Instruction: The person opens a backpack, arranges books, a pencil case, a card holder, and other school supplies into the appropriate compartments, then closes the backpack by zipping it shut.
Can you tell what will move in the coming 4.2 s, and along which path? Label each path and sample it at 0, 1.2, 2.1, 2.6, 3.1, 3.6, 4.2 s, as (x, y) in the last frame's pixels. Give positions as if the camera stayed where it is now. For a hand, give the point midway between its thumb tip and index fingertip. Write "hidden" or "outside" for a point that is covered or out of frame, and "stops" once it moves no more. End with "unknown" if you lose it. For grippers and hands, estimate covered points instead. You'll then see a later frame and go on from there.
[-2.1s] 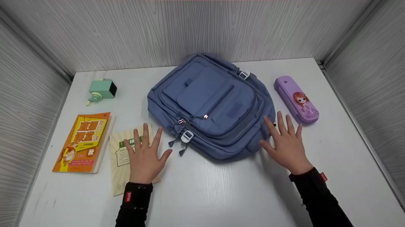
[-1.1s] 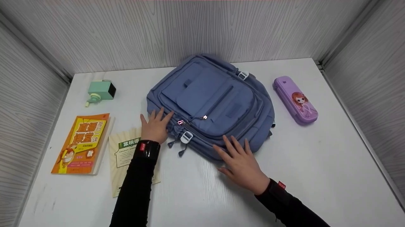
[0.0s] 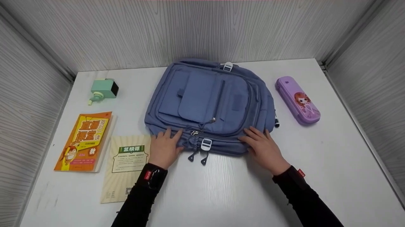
left hand: (180, 135) (188, 142) (202, 139) (202, 139) (198, 140) (191, 139) (184, 136)
right hand: (242, 140) (218, 158) (218, 156) (231, 154) (254, 151) (269, 142) (270, 134)

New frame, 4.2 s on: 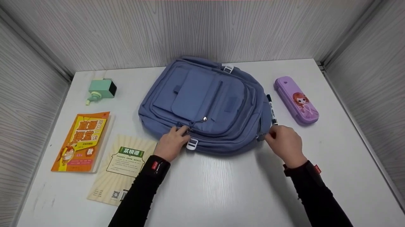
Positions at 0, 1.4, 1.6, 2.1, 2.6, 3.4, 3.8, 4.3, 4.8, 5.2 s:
blue backpack: (205, 106) (205, 105) (205, 106) (204, 109) (203, 112) stops
left hand: (182, 136) (233, 140) (230, 144) (218, 151) (202, 153) (176, 146) (199, 143) (230, 139) (224, 145) (219, 148)
right hand: (269, 135) (267, 142) (266, 140) (266, 134) (265, 131) (268, 130) (265, 133) (263, 136) (264, 132) (266, 118)

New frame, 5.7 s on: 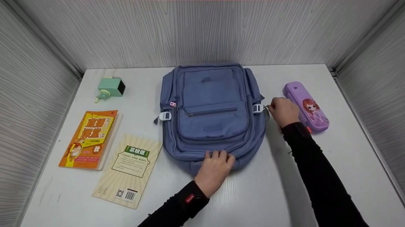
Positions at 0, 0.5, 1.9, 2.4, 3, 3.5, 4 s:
cream book with green title: (129, 170) (129, 170) (130, 171) (129, 171) (128, 171) (123, 167) (111, 163)
left hand: (223, 155) (222, 156) (111, 181) (135, 179) (131, 180) (117, 180) (88, 177)
right hand: (269, 104) (265, 105) (234, 146) (234, 146) (234, 146) (237, 136) (242, 100)

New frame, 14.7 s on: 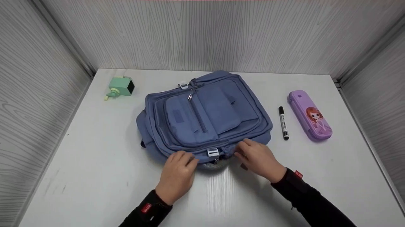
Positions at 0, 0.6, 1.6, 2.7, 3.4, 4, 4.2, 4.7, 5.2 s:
blue backpack: (204, 119) (205, 118) (207, 118) (209, 117) (214, 121) (221, 123) (223, 121) stops
left hand: (192, 159) (216, 162) (174, 160) (159, 147) (152, 142) (153, 141) (159, 144) stops
right hand: (233, 150) (227, 148) (235, 144) (201, 154) (216, 160) (254, 151) (258, 145) (208, 154) (218, 158)

